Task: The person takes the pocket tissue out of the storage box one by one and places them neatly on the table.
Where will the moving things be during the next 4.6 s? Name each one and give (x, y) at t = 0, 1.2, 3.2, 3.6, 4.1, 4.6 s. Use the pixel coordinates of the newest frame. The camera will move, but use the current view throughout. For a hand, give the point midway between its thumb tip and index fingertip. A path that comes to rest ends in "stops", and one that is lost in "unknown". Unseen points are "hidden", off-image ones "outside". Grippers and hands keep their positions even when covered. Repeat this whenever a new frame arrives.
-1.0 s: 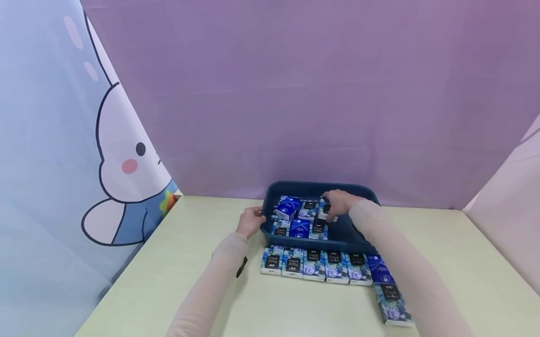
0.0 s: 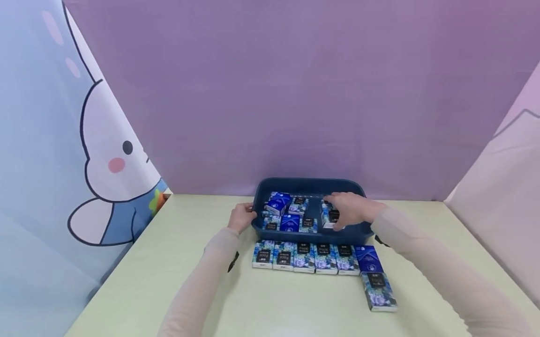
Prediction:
blue floral tissue pack: hidden (349, 254) (351, 295) (353, 292) stops

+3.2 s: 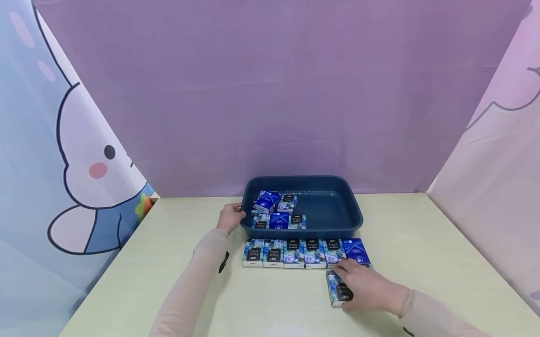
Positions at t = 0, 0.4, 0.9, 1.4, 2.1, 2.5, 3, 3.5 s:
right hand: (335, 289) (336, 286) (337, 285) (336, 284) (335, 284) (335, 284) (326, 263) (302, 220)

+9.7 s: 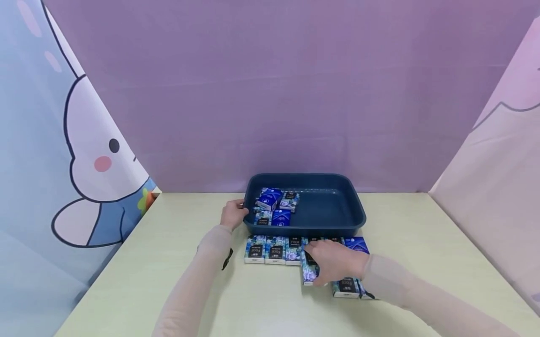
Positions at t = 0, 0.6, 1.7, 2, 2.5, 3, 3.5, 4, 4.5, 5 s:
blue floral tissue pack: (311, 266) (312, 287) (318, 280) stops
right hand: (306, 268) (307, 288) (312, 282) (314, 281) (314, 280) (314, 280) (315, 281) (309, 279) (297, 228) (294, 198)

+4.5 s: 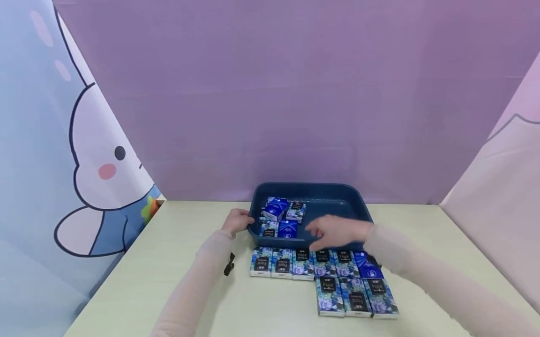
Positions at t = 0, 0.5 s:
right hand: (305, 240) (301, 208)

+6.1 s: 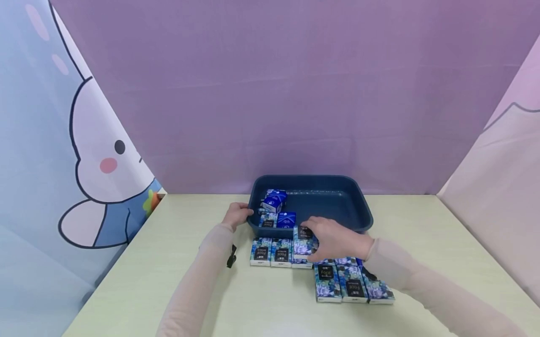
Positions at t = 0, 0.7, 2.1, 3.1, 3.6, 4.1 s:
blue floral tissue pack: (305, 242) (300, 276) (302, 283) stops
right hand: (301, 244) (297, 277) (299, 285) (301, 284) (300, 284) (296, 263)

